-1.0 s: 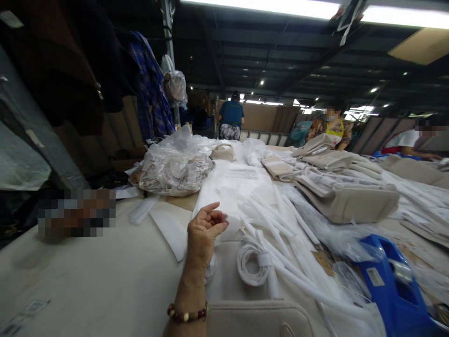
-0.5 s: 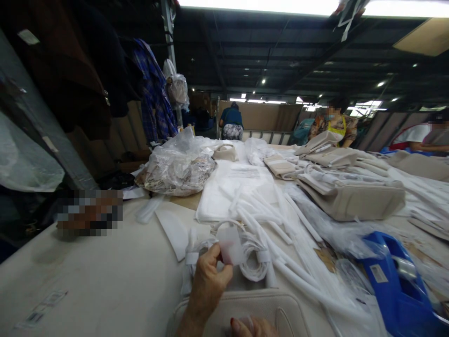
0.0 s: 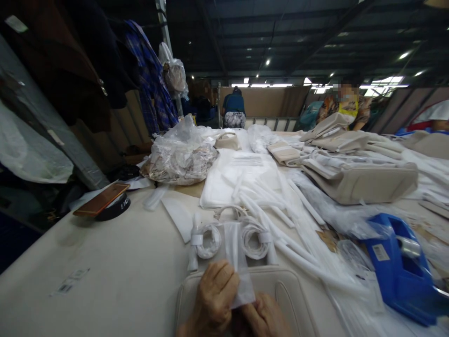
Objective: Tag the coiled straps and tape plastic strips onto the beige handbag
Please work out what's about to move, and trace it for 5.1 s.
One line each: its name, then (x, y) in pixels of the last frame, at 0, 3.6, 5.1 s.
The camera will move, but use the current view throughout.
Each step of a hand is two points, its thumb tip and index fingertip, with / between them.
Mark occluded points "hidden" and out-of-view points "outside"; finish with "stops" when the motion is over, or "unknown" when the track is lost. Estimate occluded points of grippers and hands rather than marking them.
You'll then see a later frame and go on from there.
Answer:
translucent plastic strip: (237, 267) (238, 290) (239, 314)
left hand: (229, 285)/(241, 280) (228, 312)/(242, 332) outside
right hand: (234, 291)/(237, 331) outside unknown

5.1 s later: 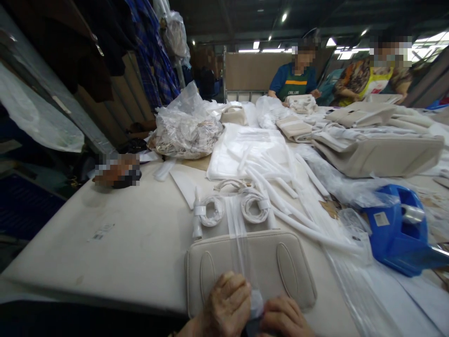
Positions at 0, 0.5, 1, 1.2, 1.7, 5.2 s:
translucent plastic strip: (243, 257) (242, 256) (240, 245) stops
left hand: (249, 311)/(257, 302) (246, 313)/(252, 305) (244, 311)/(236, 331) (233, 266)/(243, 261) (239, 277)/(246, 251) (246, 274)/(247, 259)

